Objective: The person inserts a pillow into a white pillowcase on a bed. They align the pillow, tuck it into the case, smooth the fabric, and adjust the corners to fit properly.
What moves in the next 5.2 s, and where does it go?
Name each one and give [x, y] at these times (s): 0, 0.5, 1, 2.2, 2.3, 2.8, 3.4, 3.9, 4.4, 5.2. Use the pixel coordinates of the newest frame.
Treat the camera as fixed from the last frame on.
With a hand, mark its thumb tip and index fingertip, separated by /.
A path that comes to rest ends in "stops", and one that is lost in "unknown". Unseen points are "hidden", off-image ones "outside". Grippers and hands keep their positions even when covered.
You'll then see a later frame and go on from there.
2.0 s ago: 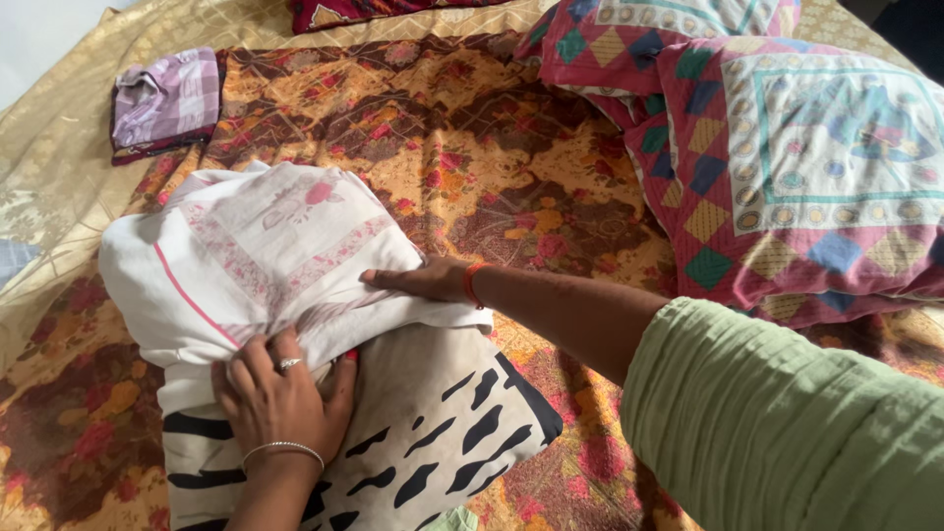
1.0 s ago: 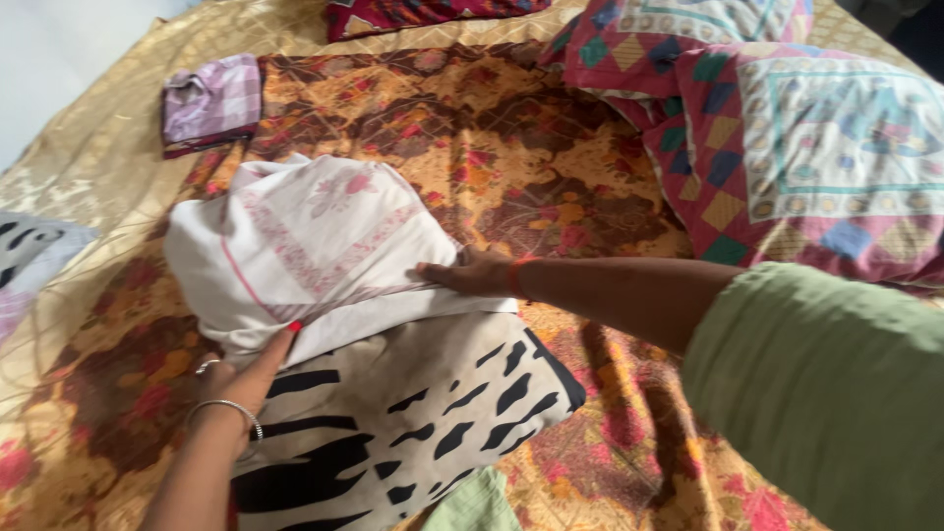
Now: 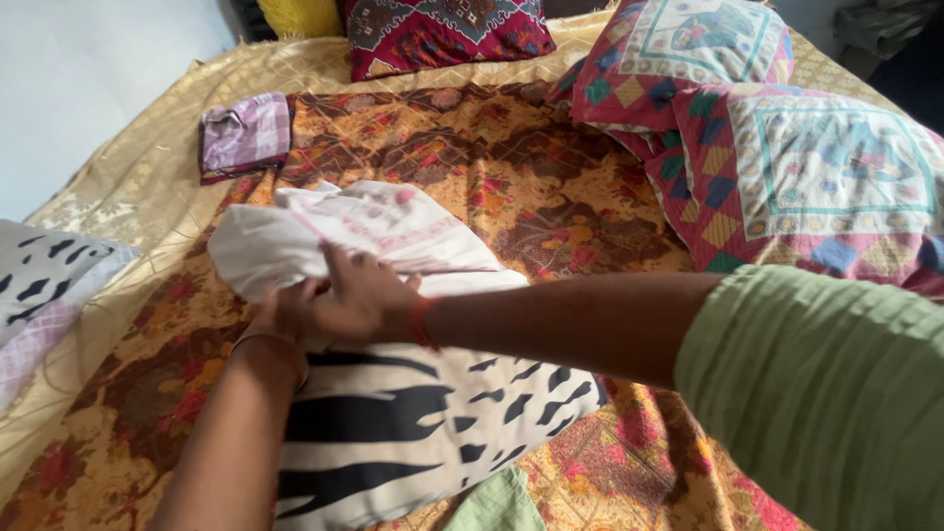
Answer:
zebra-print pillow: [406, 391] [334, 335] [283, 306] [469, 279] [471, 283] [463, 301] [487, 271] [479, 287] [475, 281] [497, 275]
white pillowcase with pink print: [361, 243] [302, 144] [223, 105] [361, 180] [361, 180] [371, 193] [372, 197] [379, 198] [376, 192] [377, 203]
left hand: [312, 276]/[325, 278] [251, 167]/[249, 161] [275, 147]/[277, 138] [419, 295]/[354, 249] [416, 290]/[362, 247] [394, 268]/[347, 238] [347, 259]/[351, 254] [396, 266]/[366, 254] [354, 247]/[352, 230] [402, 261]/[393, 275]
right hand: [279, 311]/[331, 243] [220, 99]/[244, 128] [252, 81]/[231, 116] [495, 124]/[481, 113] [491, 123]/[483, 115] [470, 250]/[467, 219] [402, 309]/[399, 268] [385, 362]/[382, 290] [385, 359]/[370, 282] [401, 332]/[391, 287]

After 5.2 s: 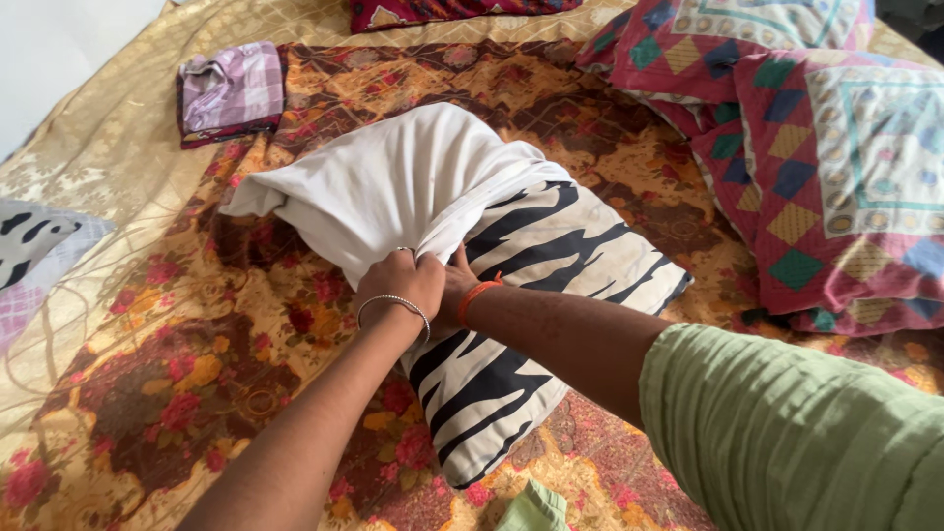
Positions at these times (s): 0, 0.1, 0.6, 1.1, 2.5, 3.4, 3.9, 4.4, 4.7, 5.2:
zebra-print pillow: [524, 265] [520, 265] [507, 323] [504, 325] [506, 325] [532, 309] [539, 301] [540, 306] [545, 314] [541, 306]
white pillowcase with pink print: [391, 184] [393, 183] [394, 183] [383, 191] [399, 191] [399, 197] [396, 193] [412, 189] [419, 187] [426, 180]
left hand: [423, 254]/[410, 269] [423, 255]/[408, 264] [426, 259]/[405, 247] [453, 259]/[426, 207] [494, 251]/[468, 248] [503, 253]/[494, 234] [515, 237]/[497, 210] [518, 243]/[499, 214] [520, 246]/[495, 221] [518, 251]/[491, 225]
right hand: [417, 330]/[404, 279] [420, 331]/[405, 278] [457, 313]/[436, 286] [493, 287]/[465, 249] [492, 274]/[476, 255] [539, 201]/[521, 148] [546, 171]/[538, 153] [593, 185]/[569, 178] [617, 213]/[591, 187] [619, 213]/[609, 202]

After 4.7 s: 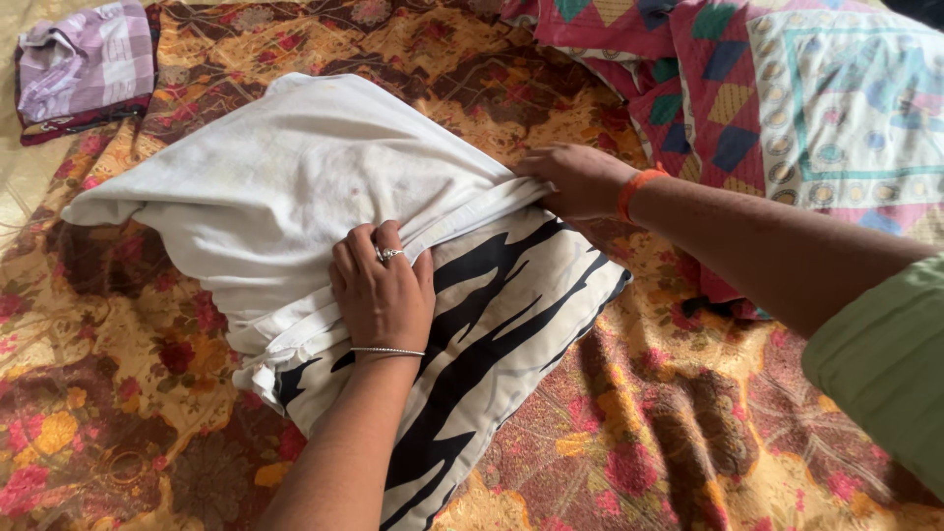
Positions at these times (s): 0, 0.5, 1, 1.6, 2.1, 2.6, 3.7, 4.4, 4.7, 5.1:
zebra-print pillow: [465, 324] [461, 315] [455, 316] [446, 319] [450, 326] [468, 317] [430, 314] [453, 355] [449, 342] [414, 315]
white pillowcase with pink print: [302, 192] [312, 182] [313, 183] [310, 184] [314, 195] [324, 196] [312, 161] [340, 194] [333, 194] [341, 175]
left hand: [427, 253]/[393, 228] [426, 259]/[387, 234] [425, 262]/[387, 240] [416, 267]/[382, 246] [414, 271]/[381, 248] [434, 247]/[425, 180] [472, 144]/[459, 126] [514, 174]/[495, 163] [474, 197]/[473, 173] [334, 251]/[326, 218]
right hand: [540, 203]/[511, 175] [543, 203]/[534, 190] [541, 203]/[528, 176] [532, 200]/[519, 185] [541, 212]/[534, 202] [505, 199]/[512, 170] [476, 256]/[495, 211] [480, 222]/[494, 198] [487, 215]/[492, 192] [490, 218]/[506, 194]

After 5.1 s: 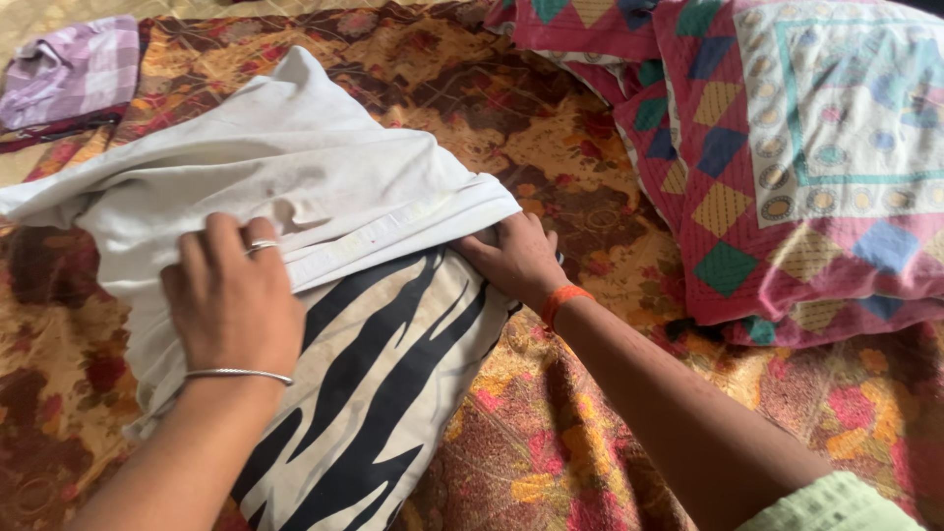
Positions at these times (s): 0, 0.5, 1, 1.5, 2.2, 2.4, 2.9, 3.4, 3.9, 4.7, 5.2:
zebra-print pillow: [369, 347] [350, 360] [381, 312] [376, 332] [421, 307] [427, 297] [440, 274] [429, 261] [443, 277] [467, 305] [461, 299]
white pillowcase with pink print: [280, 192] [263, 198] [248, 193] [266, 187] [275, 196] [278, 191] [258, 181] [236, 173] [261, 196] [279, 194] [283, 220]
left hand: [267, 276]/[258, 239] [207, 352]/[139, 319] [271, 340]/[207, 340] [238, 344]/[185, 323] [253, 326]/[226, 321] [240, 331]/[220, 311] [189, 326]/[159, 253] [256, 261]/[224, 225] [282, 322]/[272, 284] [409, 273]/[397, 239] [429, 291]/[387, 268]
right hand: [454, 240]/[477, 214] [439, 254]/[475, 239] [456, 188]/[472, 180] [412, 275]/[438, 235] [275, 382]/[272, 306] [283, 361]/[285, 302] [259, 324]/[294, 272] [264, 249]/[302, 187] [289, 341]/[281, 306] [465, 311]/[473, 239] [510, 221]/[569, 192]

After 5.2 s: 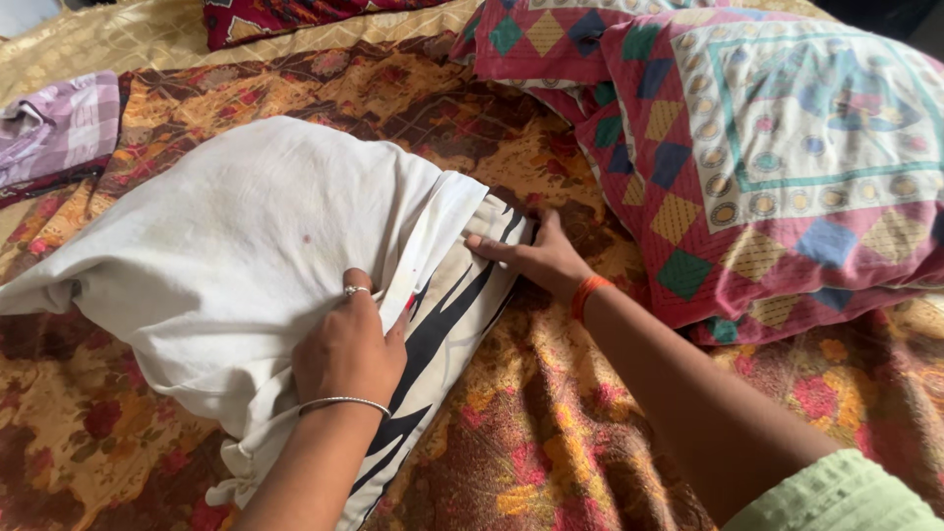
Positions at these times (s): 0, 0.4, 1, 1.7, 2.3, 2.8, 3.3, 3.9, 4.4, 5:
zebra-print pillow: [435, 317] [446, 303] [437, 351] [408, 374] [430, 355] [442, 343] [412, 375] [407, 383] [424, 319] [418, 323]
white pillowcase with pink print: [258, 258] [264, 258] [245, 266] [242, 261] [268, 273] [284, 270] [284, 266] [276, 260] [277, 234] [274, 238]
left hand: [400, 313]/[359, 295] [401, 319]/[368, 295] [437, 272]/[409, 189] [429, 163]/[423, 163] [484, 206]/[469, 215] [424, 331]/[400, 299] [371, 386]/[348, 344] [343, 424]/[241, 362] [380, 333]/[292, 279] [308, 380]/[263, 374]
right hand: [473, 242]/[531, 209] [478, 255]/[487, 231] [442, 260]/[454, 202] [427, 294]/[418, 251] [443, 260]/[449, 246] [468, 268]/[476, 254] [470, 278]/[472, 230] [435, 328]/[470, 256] [444, 266]/[441, 218] [370, 364]/[424, 341]

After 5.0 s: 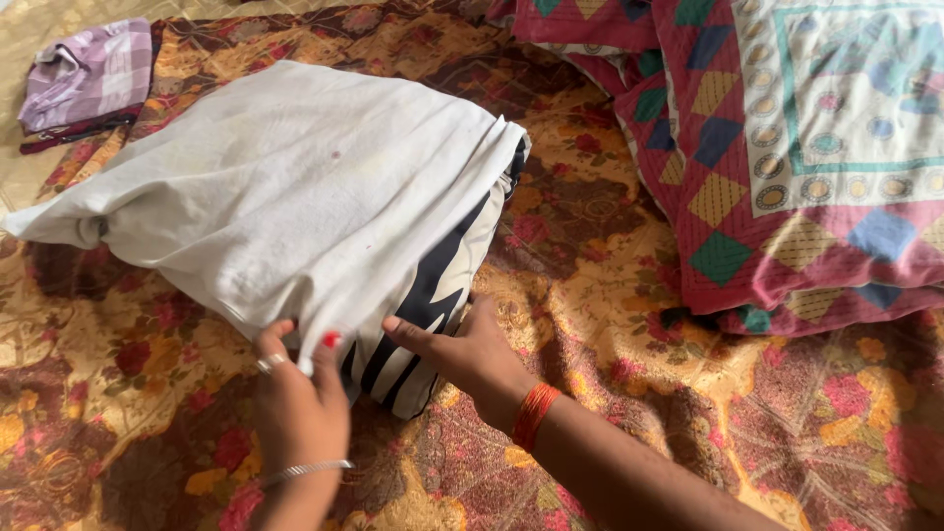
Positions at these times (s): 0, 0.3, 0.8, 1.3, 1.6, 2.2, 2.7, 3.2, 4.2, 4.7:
zebra-print pillow: [443, 288] [436, 288] [436, 261] [484, 219] [496, 220] [534, 163] [544, 155] [552, 150] [521, 162] [529, 148]
white pillowcase with pink print: [302, 192] [308, 197] [305, 193] [298, 189] [313, 192] [317, 192] [321, 192] [332, 195] [321, 201] [341, 201]
left hand: [330, 337]/[286, 328] [296, 303]/[282, 328] [315, 311]/[318, 362] [371, 326]/[390, 366] [402, 327]/[361, 337] [424, 338]/[394, 331] [469, 304]/[448, 290] [505, 267]/[472, 246] [454, 201]/[452, 184] [524, 158]/[465, 134]
right hand: [392, 323]/[447, 308] [390, 313]/[384, 329] [385, 273]/[369, 277] [378, 268]/[363, 270] [401, 283]/[391, 288] [435, 322]/[418, 338] [518, 350]/[494, 371] [544, 290]/[521, 309] [493, 208]/[486, 200] [468, 267]/[462, 214]

